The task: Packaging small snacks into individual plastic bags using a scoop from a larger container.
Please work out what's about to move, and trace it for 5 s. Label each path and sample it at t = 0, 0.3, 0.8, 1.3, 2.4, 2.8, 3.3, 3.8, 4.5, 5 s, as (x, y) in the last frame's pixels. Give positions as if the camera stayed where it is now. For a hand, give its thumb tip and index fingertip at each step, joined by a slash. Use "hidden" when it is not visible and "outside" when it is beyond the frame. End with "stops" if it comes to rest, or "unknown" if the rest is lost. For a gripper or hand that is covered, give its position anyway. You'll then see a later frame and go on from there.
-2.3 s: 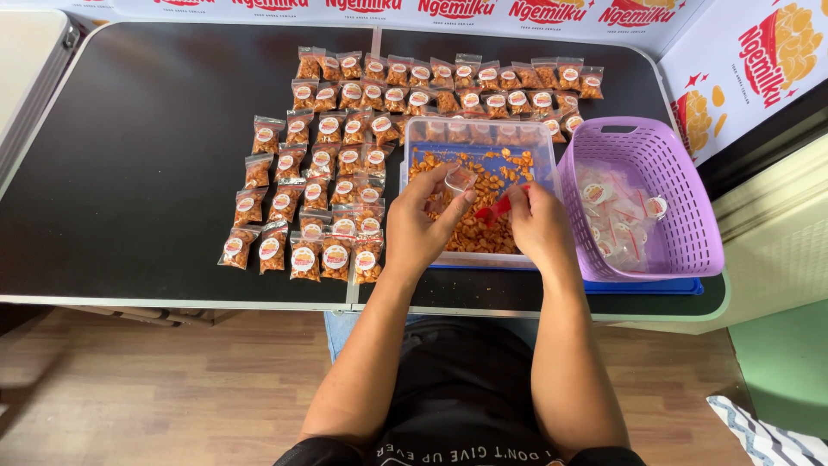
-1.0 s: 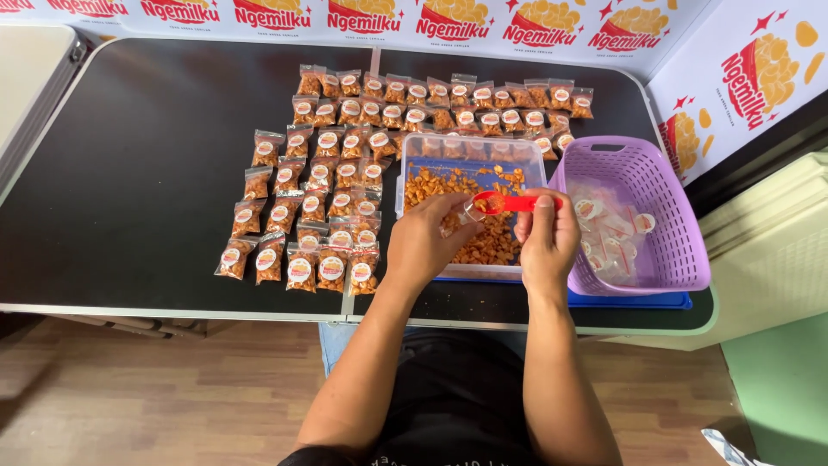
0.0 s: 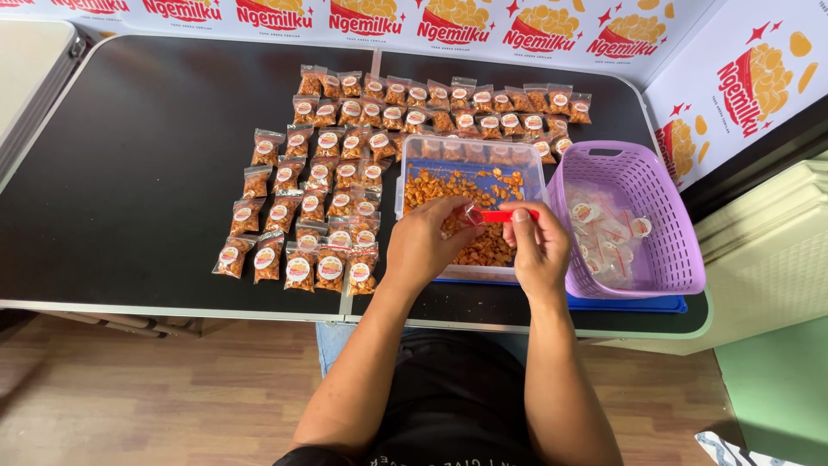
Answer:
red plastic scoop: (495, 216) (494, 217) (523, 196) (489, 213) (479, 209) (477, 210) (470, 201) (503, 182) (488, 219) (483, 229)
small clear zip bag: (459, 221) (457, 220) (459, 213) (457, 210) (446, 200) (444, 203) (442, 199) (439, 199) (447, 200) (449, 202)
left hand: (477, 231)/(469, 200) (478, 231)/(469, 201) (475, 221)/(464, 198) (477, 217)/(463, 195) (466, 202)/(447, 183) (465, 204)/(447, 185) (460, 200)/(443, 180) (461, 198)/(444, 176) (469, 207)/(450, 180) (469, 209)/(451, 181)
right hand: (518, 210)/(501, 208) (518, 216)/(501, 212) (551, 205)/(538, 191) (486, 212)/(481, 208) (485, 217)/(472, 214) (479, 209)/(471, 206) (466, 198)/(462, 198) (510, 183)/(501, 179) (491, 203)/(486, 208) (483, 212)/(482, 232)

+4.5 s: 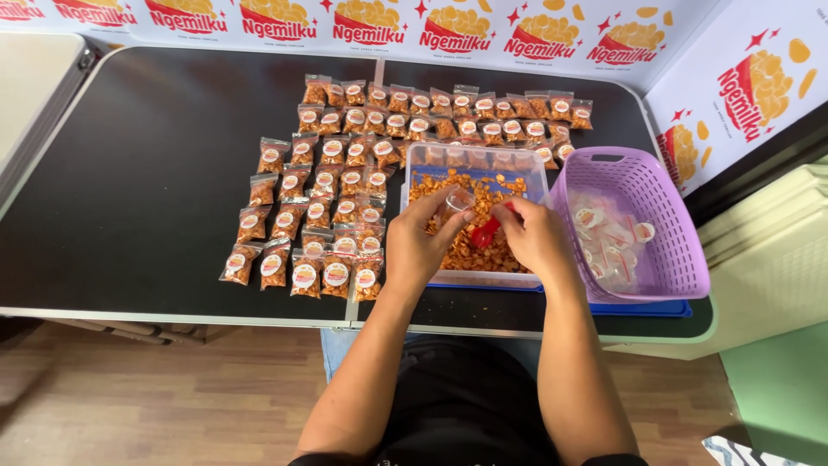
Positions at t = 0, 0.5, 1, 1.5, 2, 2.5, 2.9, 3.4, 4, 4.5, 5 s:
red plastic scoop: (492, 227) (487, 236) (499, 220) (522, 210) (507, 219) (503, 219) (503, 219) (503, 219) stops
small clear zip bag: (452, 208) (454, 210) (452, 213) (467, 224) stops
left hand: (474, 216)/(454, 189) (474, 217)/(456, 190) (480, 221)/(460, 192) (481, 237)/(468, 208) (485, 241)/(473, 211) (484, 243)/(472, 211) (485, 242)/(473, 212) stops
right hand: (495, 211)/(490, 216) (487, 220)/(486, 239) (518, 200)/(506, 208) (552, 197)/(537, 199) (529, 203)/(514, 206) (528, 204)/(509, 209) (528, 205)/(509, 210) (528, 207)/(509, 211) (524, 209)/(507, 211) (520, 213)/(504, 212) (521, 219)/(503, 216)

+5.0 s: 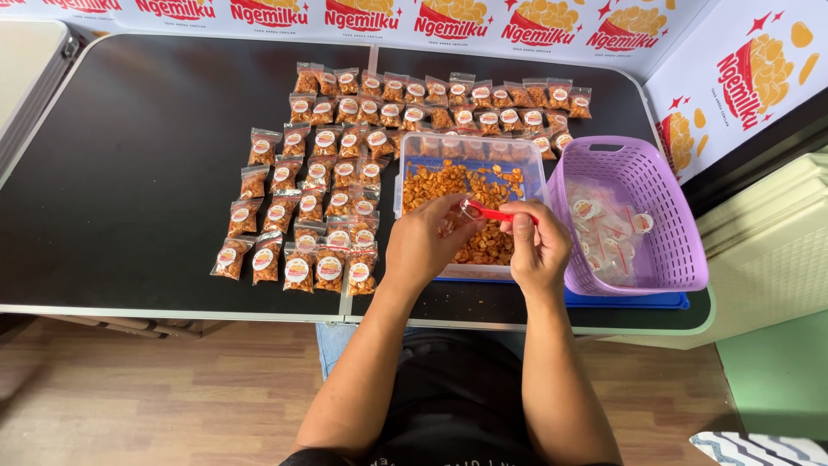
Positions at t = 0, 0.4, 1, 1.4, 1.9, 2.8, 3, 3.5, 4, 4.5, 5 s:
red plastic scoop: (493, 214) (493, 213) (495, 191) (492, 198) (487, 202) (479, 199) (471, 214) (463, 232) (490, 209) (519, 203) (507, 209)
small clear zip bag: (459, 217) (457, 217) (451, 208) (450, 202) (445, 201) (443, 203) (446, 202) (445, 203) (447, 204) (463, 215) (465, 220)
left hand: (481, 227)/(465, 198) (482, 228)/(469, 196) (475, 209)/(458, 190) (475, 206)/(457, 184) (468, 204)/(450, 184) (470, 202)/(450, 185) (470, 203)/(451, 184) (466, 203)/(447, 181) (470, 208)/(449, 184) (478, 226)/(464, 198) (480, 234)/(471, 201)
right hand: (517, 210)/(499, 207) (520, 211)/(502, 208) (522, 190)/(507, 186) (498, 196)/(491, 197) (493, 198)/(483, 204) (488, 193)/(477, 196) (475, 201)/(469, 211) (469, 215)/(467, 245) (516, 193)/(501, 198) (555, 195)/(537, 192) (534, 198)/(517, 200)

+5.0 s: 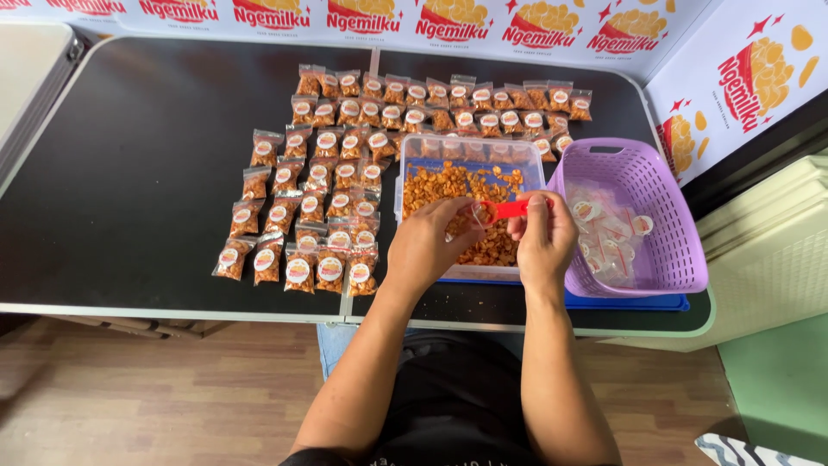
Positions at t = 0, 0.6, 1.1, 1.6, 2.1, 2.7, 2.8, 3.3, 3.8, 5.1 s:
red plastic scoop: (507, 210) (503, 209) (499, 211) (497, 214) (496, 213) (533, 203) (543, 201) (516, 200) (504, 203) (485, 211)
small clear zip bag: (466, 220) (467, 218) (463, 217) (463, 217) (462, 217) (460, 213) (453, 208) (420, 202) (427, 208) (431, 197)
left hand: (480, 234)/(471, 201) (486, 237)/(470, 198) (484, 233)/(468, 197) (484, 232)/(467, 197) (483, 233)/(467, 194) (481, 226)/(464, 193) (481, 220)/(465, 191) (406, 178)/(434, 171) (422, 182)/(443, 177) (443, 185)/(440, 165)
right hand: (534, 198)/(517, 200) (529, 200)/(511, 199) (526, 204)/(508, 202) (525, 208)/(508, 204) (524, 211)/(507, 206) (566, 212)/(551, 199) (576, 209)/(560, 196) (534, 197)/(522, 194) (518, 202)/(505, 200) (499, 206)/(486, 204)

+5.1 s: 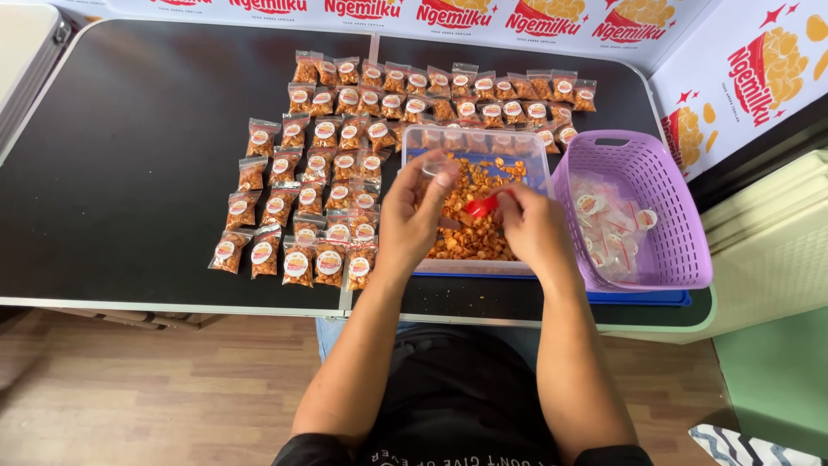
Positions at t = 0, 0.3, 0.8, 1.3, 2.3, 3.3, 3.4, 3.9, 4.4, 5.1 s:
red plastic scoop: (488, 203) (476, 199) (454, 211) (440, 227) (499, 190) (435, 217) (446, 195) (453, 168) (436, 212) (459, 203)
small clear zip bag: (433, 188) (433, 190) (429, 185) (414, 181) (434, 188) (404, 189) (401, 192) (399, 201) (411, 197) (424, 189)
left hand: (446, 176)/(442, 155) (447, 182)/(444, 159) (446, 186)/(433, 161) (422, 173)/(411, 152) (454, 188)/(436, 161) (423, 180)/(407, 158) (417, 186)/(403, 161) (398, 205)/(391, 173) (425, 208)/(406, 169) (443, 190)/(429, 159)
right hand: (502, 199)/(490, 196) (489, 194)/(478, 193) (461, 205)/(449, 227) (450, 214)/(450, 239) (512, 186)/(503, 182) (449, 198)/(438, 209) (463, 188)/(449, 190) (464, 166)/(453, 168) (439, 199)/(438, 223) (464, 191)/(459, 209)

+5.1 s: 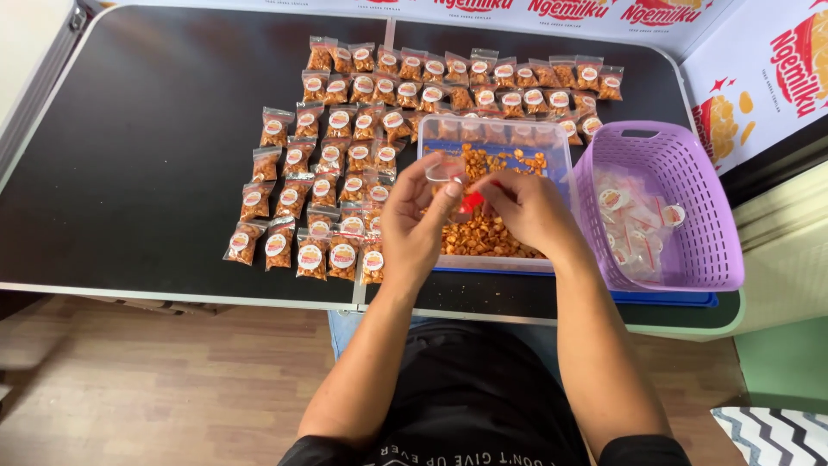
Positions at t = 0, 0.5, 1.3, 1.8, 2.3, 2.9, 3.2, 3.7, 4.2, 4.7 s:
red plastic scoop: (475, 198) (466, 221) (507, 195) (542, 180) (530, 187) (533, 192) stops
small clear zip bag: (440, 184) (450, 182) (465, 182) (482, 195) (490, 199) stops
left hand: (460, 186)/(445, 153) (468, 182)/(454, 154) (483, 189)/(462, 157) (499, 209)/(485, 173) (502, 215)/(488, 181) stops
right hand: (480, 186)/(475, 205) (476, 191)/(470, 218) (522, 177)/(512, 189) (583, 176)/(563, 170) (556, 175)/(539, 172) (563, 182)/(542, 179) (561, 183)/(543, 181) stops

